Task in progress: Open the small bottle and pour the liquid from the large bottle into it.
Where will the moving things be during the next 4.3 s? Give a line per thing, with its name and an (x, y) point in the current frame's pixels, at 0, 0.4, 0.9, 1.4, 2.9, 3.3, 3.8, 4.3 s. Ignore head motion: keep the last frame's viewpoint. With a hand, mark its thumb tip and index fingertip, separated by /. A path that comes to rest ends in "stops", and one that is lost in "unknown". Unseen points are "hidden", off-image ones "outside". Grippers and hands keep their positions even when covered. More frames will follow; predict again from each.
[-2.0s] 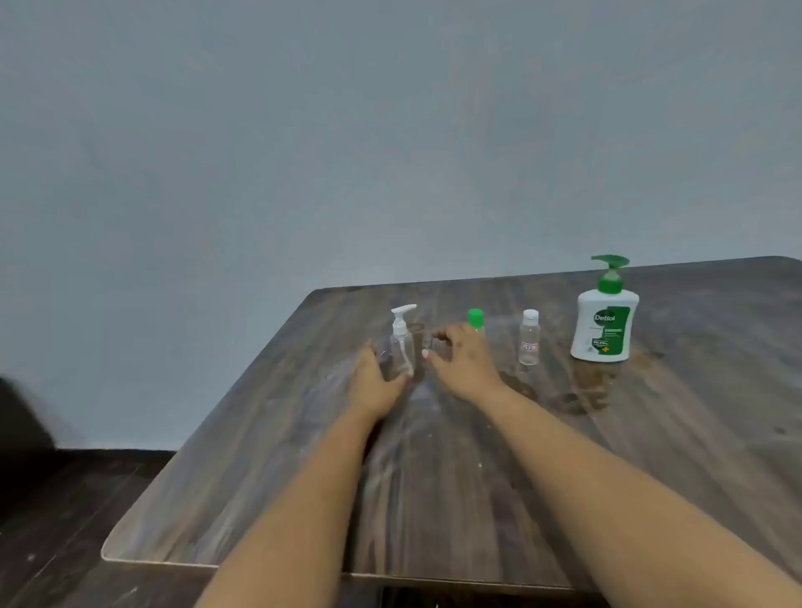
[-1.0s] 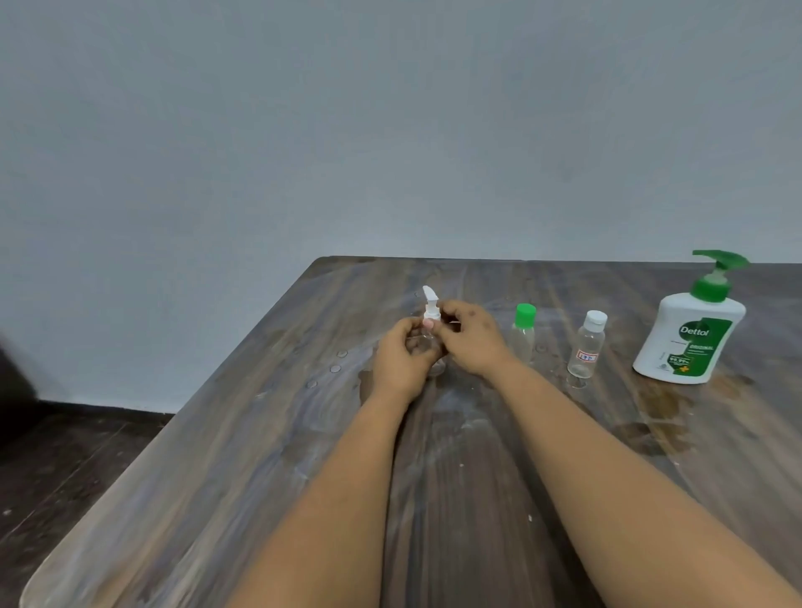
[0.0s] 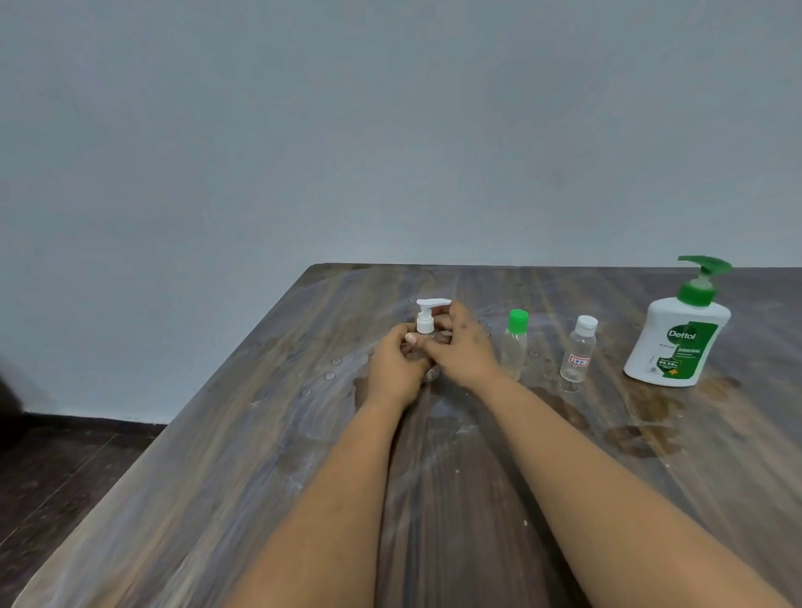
white pump cap with tube: (426, 318) (423, 318) (436, 272) (466, 355) (498, 388) stops
white and green Dettol pump bottle: (679, 335) (679, 335) (679, 335) (679, 335) (679, 335) (692, 360) (696, 399) (709, 406)
left hand: (429, 354)/(429, 337) (426, 356)/(428, 334) (445, 348)/(430, 334) (434, 367)/(409, 321) (676, 330)/(643, 282) (693, 351)/(681, 315) (697, 388)/(666, 328) (689, 378)/(674, 340)
right hand: (411, 333)/(430, 312) (410, 331)/(418, 312) (426, 280)/(431, 272) (471, 363)/(467, 356) (683, 340)/(722, 290) (711, 349)/(712, 318) (729, 355)/(772, 297) (746, 326)/(712, 304)

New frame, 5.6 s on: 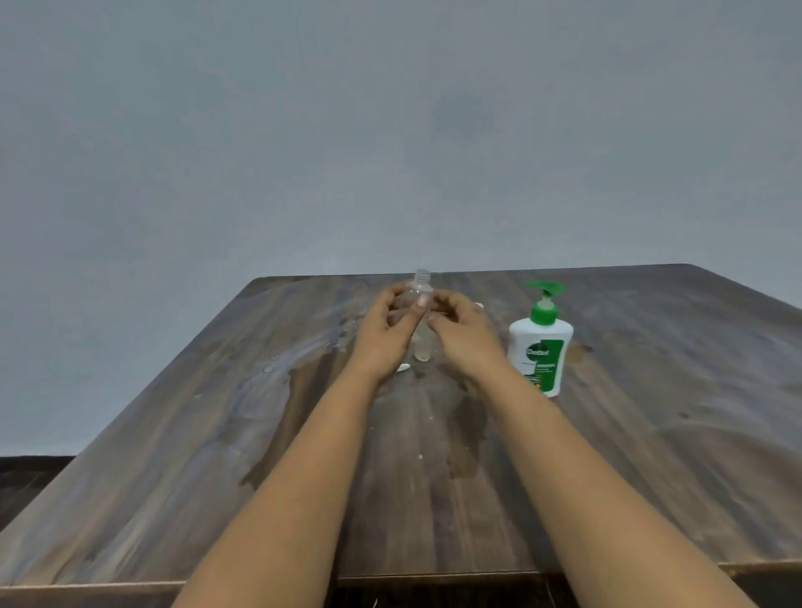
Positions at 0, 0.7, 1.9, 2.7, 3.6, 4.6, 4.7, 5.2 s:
small clear plastic bottle: (417, 301) (508, 316) stops
left hand: (424, 302)/(416, 289) (503, 289)/(515, 307) (504, 292)/(523, 310) (501, 291)/(518, 311) (497, 290)/(512, 309) (496, 291)/(513, 312) (496, 291)/(513, 313) (497, 288)/(520, 308)
right hand: (430, 314)/(426, 294) (543, 298)/(536, 277) (551, 292)/(535, 295) (551, 293)/(537, 289) (555, 286)/(536, 288) stops

